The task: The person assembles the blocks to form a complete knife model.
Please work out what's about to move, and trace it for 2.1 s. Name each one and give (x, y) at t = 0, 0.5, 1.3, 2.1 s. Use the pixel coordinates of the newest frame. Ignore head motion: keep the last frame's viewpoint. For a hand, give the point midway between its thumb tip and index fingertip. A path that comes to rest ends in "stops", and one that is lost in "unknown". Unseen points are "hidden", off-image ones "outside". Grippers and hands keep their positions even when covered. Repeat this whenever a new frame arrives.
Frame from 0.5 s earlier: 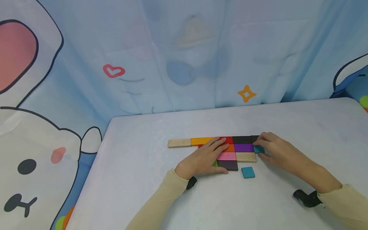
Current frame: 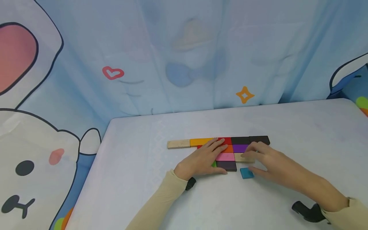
small teal square block: (247, 173) (247, 174) (244, 168) (242, 167)
right hand: (254, 164) (251, 177) (248, 169) (246, 167)

